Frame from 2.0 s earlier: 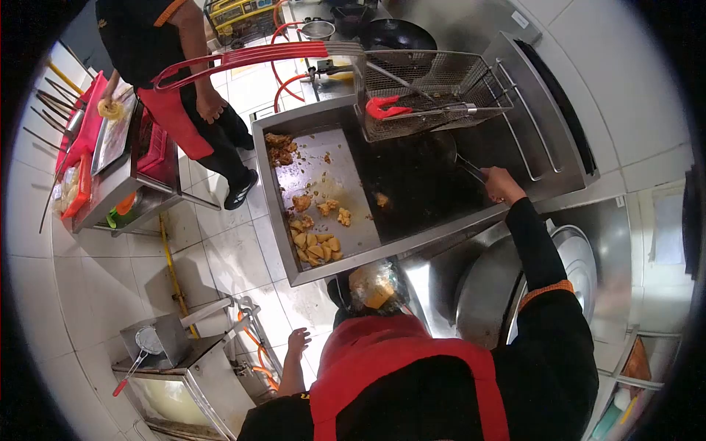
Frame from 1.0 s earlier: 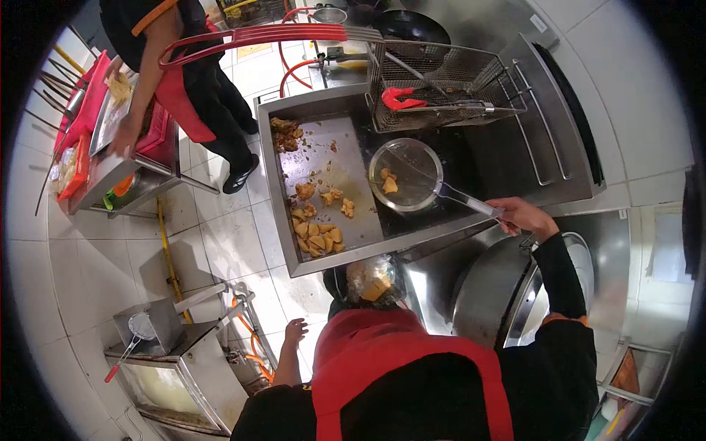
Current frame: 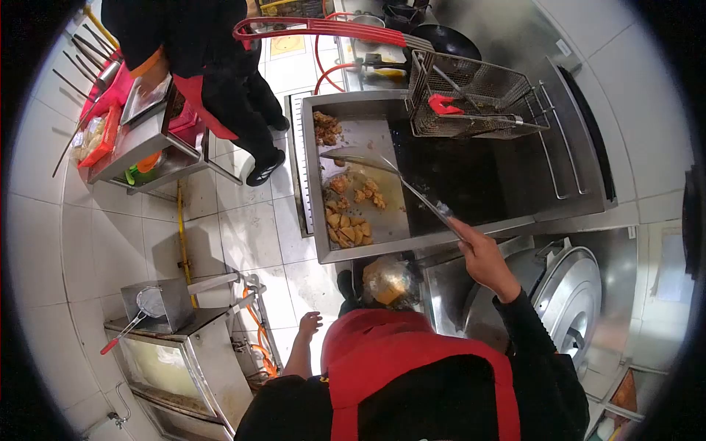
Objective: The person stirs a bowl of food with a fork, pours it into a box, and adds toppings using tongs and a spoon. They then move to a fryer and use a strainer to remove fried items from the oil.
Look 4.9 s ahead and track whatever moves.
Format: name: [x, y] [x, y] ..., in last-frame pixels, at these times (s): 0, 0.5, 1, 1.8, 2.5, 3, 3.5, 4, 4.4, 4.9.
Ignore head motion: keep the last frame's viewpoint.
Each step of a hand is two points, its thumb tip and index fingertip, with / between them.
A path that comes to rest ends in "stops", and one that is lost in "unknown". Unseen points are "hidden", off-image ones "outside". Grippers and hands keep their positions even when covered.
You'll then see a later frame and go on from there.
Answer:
round mesh strainer with long handle: [392, 171] [484, 111] [533, 118] [517, 115] stops
metal tongs: [494, 119] [494, 119] [494, 119] [489, 108] [403, 206] [383, 205] [391, 195] [377, 181] [377, 146] [372, 156]
fried food piece: [363, 193] [363, 193] [363, 193] [363, 193] [361, 192] [337, 169] [342, 162] [344, 163] [349, 175] [349, 175]
left hand: [317, 316]/[319, 313] [313, 315]/[314, 312] [302, 313]/[304, 310] [306, 307]/[308, 303] [304, 313]/[307, 311] [306, 324]/[308, 321] [308, 315]/[310, 313] [309, 315]/[311, 311] [304, 323]/[308, 319] [303, 314]/[308, 312]
right hand: [464, 244]/[453, 218] [569, 242]/[567, 205] [578, 181]/[575, 158] [530, 123]/[528, 118] [428, 229]/[432, 211] [411, 227]/[412, 207] [422, 224]/[425, 202] [407, 205]/[410, 188] [399, 165]/[405, 153] [392, 173]/[398, 164]

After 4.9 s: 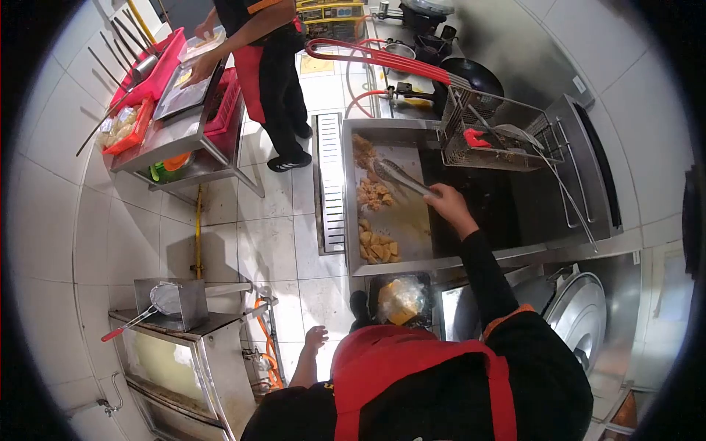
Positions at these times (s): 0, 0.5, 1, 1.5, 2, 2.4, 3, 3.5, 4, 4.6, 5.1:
metal tongs: [406, 180] [410, 183] [401, 189] [405, 210] [539, 163] [510, 148] hidden hidden hidden hidden hidden
fried food piece: [374, 174] [370, 184] [374, 191] hidden hidden hidden hidden hidden hidden hidden hidden
left hand: [320, 328]/[324, 326] [319, 333]/[321, 330] [321, 330]/[324, 326] [320, 334]/[323, 331] [322, 333]/[326, 329] [327, 360]/[329, 354] [368, 424]/[368, 420] outside outside outside outside
right hand: [423, 197]/[428, 190] [428, 205]/[432, 196] [423, 208]/[426, 202] [430, 225]/[434, 213] [565, 199]/[565, 180] [531, 167]/[528, 153] [370, 377]/[364, 378] [352, 433]/[355, 433] outside outside outside

